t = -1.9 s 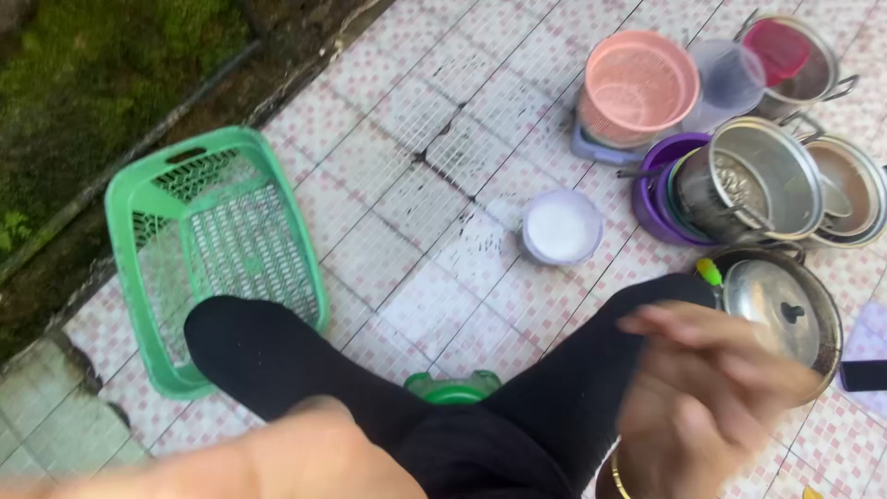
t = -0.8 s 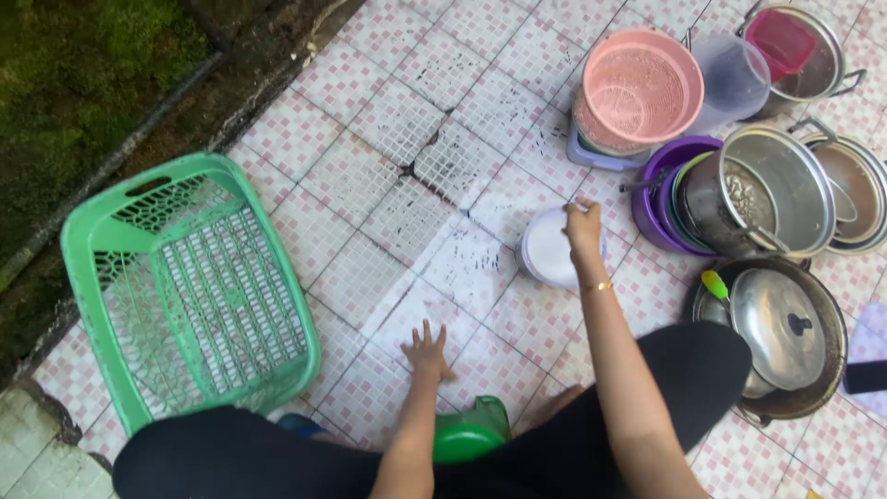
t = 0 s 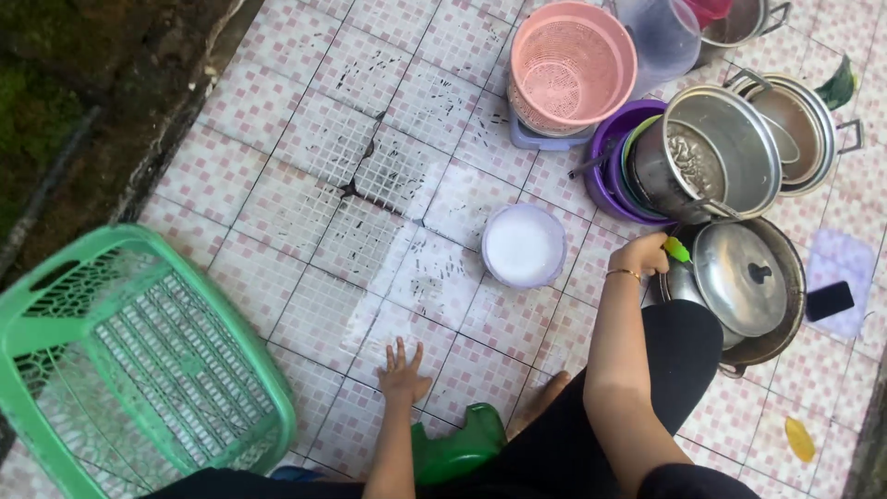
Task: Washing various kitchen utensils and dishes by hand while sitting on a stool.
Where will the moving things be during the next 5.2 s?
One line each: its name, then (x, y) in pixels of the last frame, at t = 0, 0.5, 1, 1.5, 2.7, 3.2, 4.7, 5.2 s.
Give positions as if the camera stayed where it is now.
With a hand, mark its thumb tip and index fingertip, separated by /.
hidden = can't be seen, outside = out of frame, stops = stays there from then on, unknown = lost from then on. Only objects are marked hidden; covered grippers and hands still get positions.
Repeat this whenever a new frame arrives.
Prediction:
aluminium pot with two handles: (710, 155) (712, 161) (695, 109) (438, 302) (359, 274) (396, 260) (413, 286) (409, 300)
green scouring sponge: hidden hidden hidden hidden (507, 247) (347, 175) hidden hidden
left hand: (434, 378)/(422, 340) (433, 375)/(424, 341) (429, 366)/(420, 336) (363, 232)/(366, 217) (283, 294)/(282, 290) (311, 260)/(310, 263) (325, 273)/(325, 290) (333, 300)/(334, 300)
right hand: (667, 228)/(667, 244) (714, 197)/(687, 182) (659, 205)/(656, 186) (529, 290)/(515, 272) (489, 228)/(492, 234) (349, 169)/(351, 167) (365, 239)/(367, 232) (385, 238)/(398, 231)

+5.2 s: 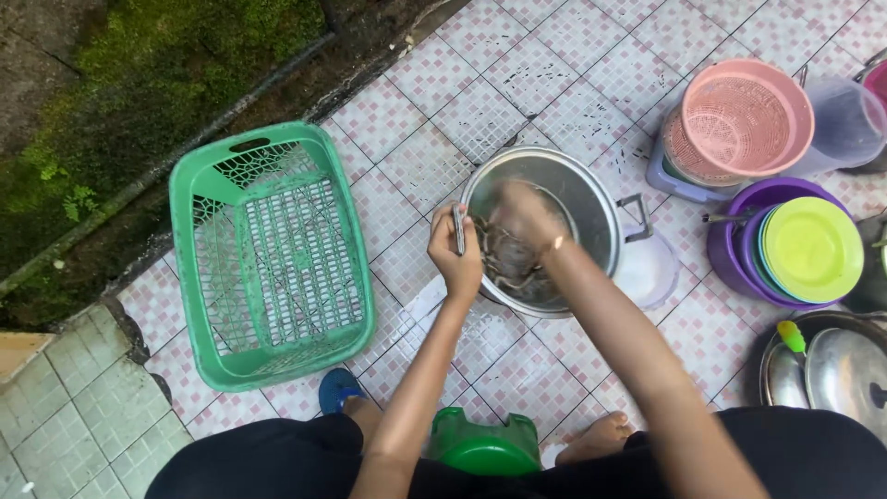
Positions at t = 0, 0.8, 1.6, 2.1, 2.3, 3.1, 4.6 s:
aluminium pot with two handles: (539, 231) (525, 200) (556, 218) (559, 222) (556, 203) (504, 238) (395, 106)
small lavender soap bowl: (643, 268) (643, 268) (643, 268) (643, 268) (643, 268) (643, 268) (589, 289)
green scouring sponge: hidden (532, 189) (508, 263) (519, 277) (523, 283) (538, 302) (637, 284)
purple basin holding dishes: (776, 243) (776, 243) (776, 243) (776, 243) (776, 243) (776, 243) (712, 225)
lime green plastic plate: (812, 249) (812, 249) (812, 249) (812, 249) (812, 249) (812, 249) (735, 231)
left hand: (466, 219)/(466, 220) (454, 187)/(452, 195) (495, 193)/(483, 215) (500, 203)/(495, 213) (489, 194)/(487, 191) (448, 207)/(443, 212) (538, 327)/(541, 328)
right hand: (511, 201)/(524, 200) (504, 245)/(516, 217) (504, 195)/(514, 174) (505, 192)/(502, 182) (489, 225)/(493, 230) (521, 251)/(509, 261) (636, 259)/(637, 244)

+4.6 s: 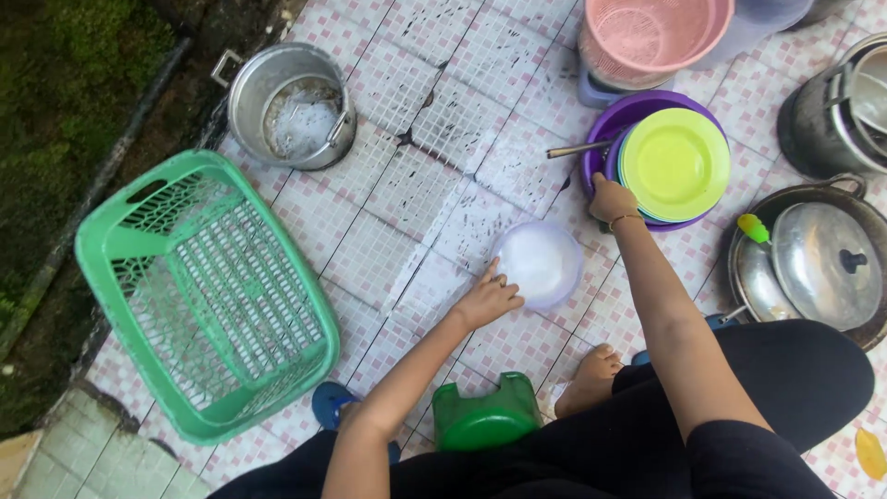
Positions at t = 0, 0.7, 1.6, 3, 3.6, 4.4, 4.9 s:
small lavender soap bowl: (536, 265) (525, 426) stops
green scouring sponge: (604, 225) (550, 251) (554, 298) (448, 148) (484, 77) (477, 58) (507, 96)
purple basin holding dishes: (651, 161) (478, 207) (447, 284) stops
lime green plastic plate: (675, 164) (493, 181) (487, 205) (482, 189) (416, 114) (418, 123) (425, 120)
left hand: (511, 299)/(515, 298) (527, 313)/(524, 311) (483, 214)/(445, 203) (430, 168)/(453, 158) (380, 96)/(408, 84) (382, 97)/(407, 84) (407, 112)/(433, 109)
right hand: (598, 200)/(596, 182) (507, 246)/(505, 245) (546, 274)/(550, 282) (454, 159)/(462, 98) (479, 93)/(488, 37) (466, 84)/(474, 22) (476, 123)/(475, 102)

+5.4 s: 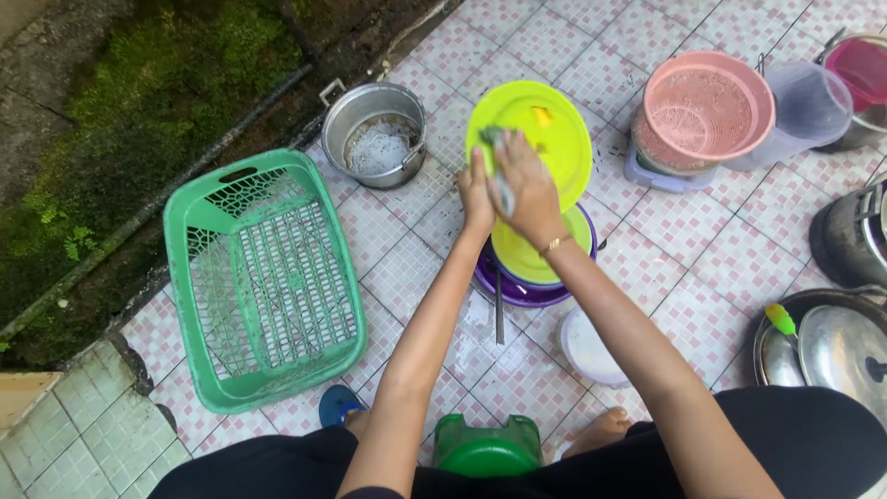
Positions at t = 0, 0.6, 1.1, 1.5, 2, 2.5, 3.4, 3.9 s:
green scouring sponge: (495, 147) (540, 107) (540, 110) (573, 106) (485, 84) (513, 75) (503, 137) (532, 220)
lime green plastic plate: (529, 147) (519, 169) (521, 165) (532, 157) (503, 151) (508, 159) (537, 154) (513, 162)
left hand: (468, 153)/(485, 168) (490, 151)/(495, 176) (490, 154)/(497, 173) (486, 163)/(488, 186) (471, 152)/(476, 181) (467, 156)/(475, 179) (487, 156)/(497, 176) (501, 191)/(501, 193)
right hand: (499, 172)/(510, 136) (533, 144)/(538, 115) (524, 110)/(523, 89) (575, 87)/(566, 107) (499, 127)/(495, 86) (523, 95)/(520, 74) (508, 171)/(507, 142) (538, 184)/(521, 184)

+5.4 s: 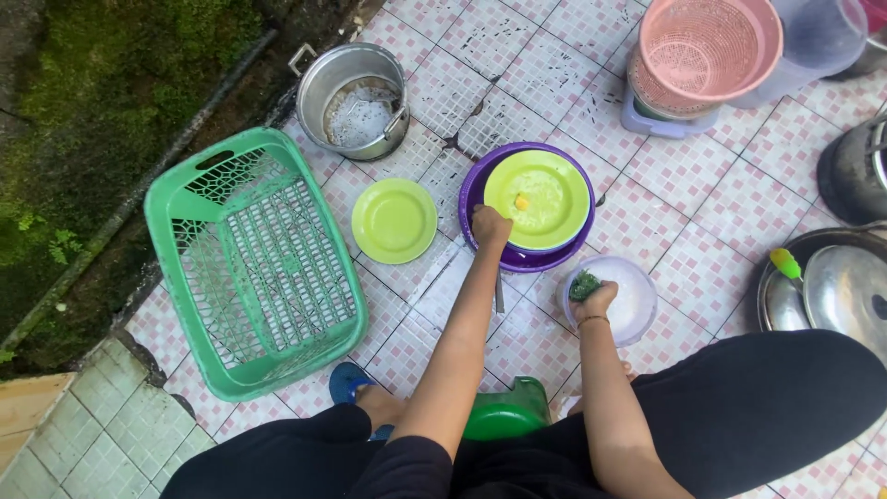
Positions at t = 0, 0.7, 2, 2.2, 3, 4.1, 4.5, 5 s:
green scouring sponge: (583, 287) (608, 272) (507, 175) (543, 130) (549, 158) (486, 206) (599, 190) (513, 221)
lime green plastic plate: (536, 200) (517, 196) (514, 136) (538, 174) (517, 185) (513, 166) (531, 193) (570, 215)
left hand: (508, 219)/(479, 208) (495, 186)/(491, 180) (461, 148)/(469, 129) (479, 165)/(485, 146) (457, 174)/(466, 158) (442, 157)/(463, 148) (483, 211)/(502, 201) (483, 216)/(513, 206)
right hand: (603, 275)/(583, 268) (639, 275)/(635, 265) (514, 191)/(521, 138) (522, 161)/(549, 102) (525, 181)/(536, 135) (486, 239)/(476, 196) (557, 208)/(556, 189) (514, 248)/(510, 220)

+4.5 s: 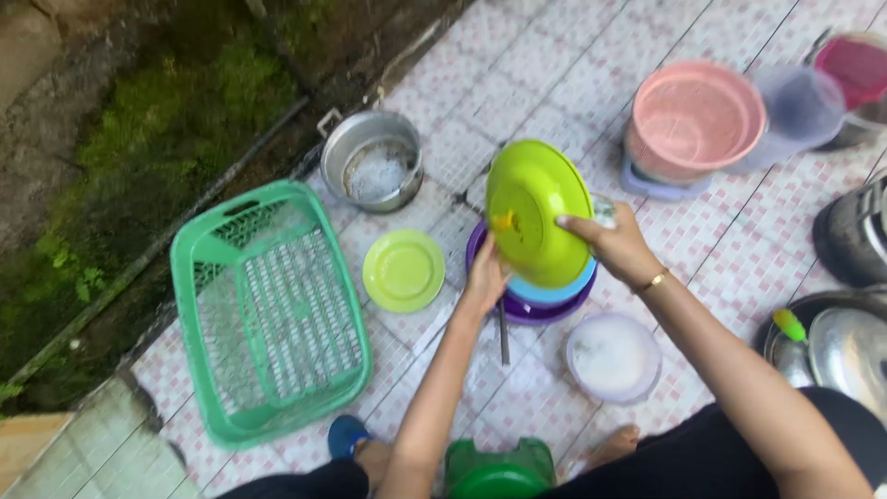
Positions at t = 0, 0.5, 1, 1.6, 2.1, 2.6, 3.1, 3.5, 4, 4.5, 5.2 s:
green scouring sponge: (600, 212) (522, 238) (510, 199) (547, 112) (516, 88) (538, 100) (598, 131) (612, 277) (627, 305) (611, 298) (522, 199)
lime green plastic plate: (539, 212) (574, 235) (528, 227) (537, 176) (544, 151) (557, 173) (560, 194) (423, 244) (407, 264) stops
light blue plastic plate: (547, 268) (547, 268) (547, 268) (547, 268) (547, 268) (547, 268) (547, 268) (547, 268) (547, 268) (550, 246) (541, 193)
left hand: (494, 234)/(511, 227) (493, 238)/(521, 231) (474, 230)/(493, 232) (481, 152)/(496, 174) (471, 136)/(494, 130) (506, 148)/(510, 171) (547, 183)/(541, 191) (447, 263)/(447, 255) (458, 283)/(453, 265) (520, 260)/(497, 252) (496, 207)/(502, 198)
right hand: (562, 228)/(562, 212) (523, 262)/(519, 237) (515, 224)/(508, 197) (540, 117)/(536, 99) (513, 102)/(511, 98) (535, 105)/(534, 94) (589, 133)/(590, 115) (616, 258)/(612, 270) (627, 286)/(617, 287) (615, 280)/(608, 281) (528, 231)/(521, 192)

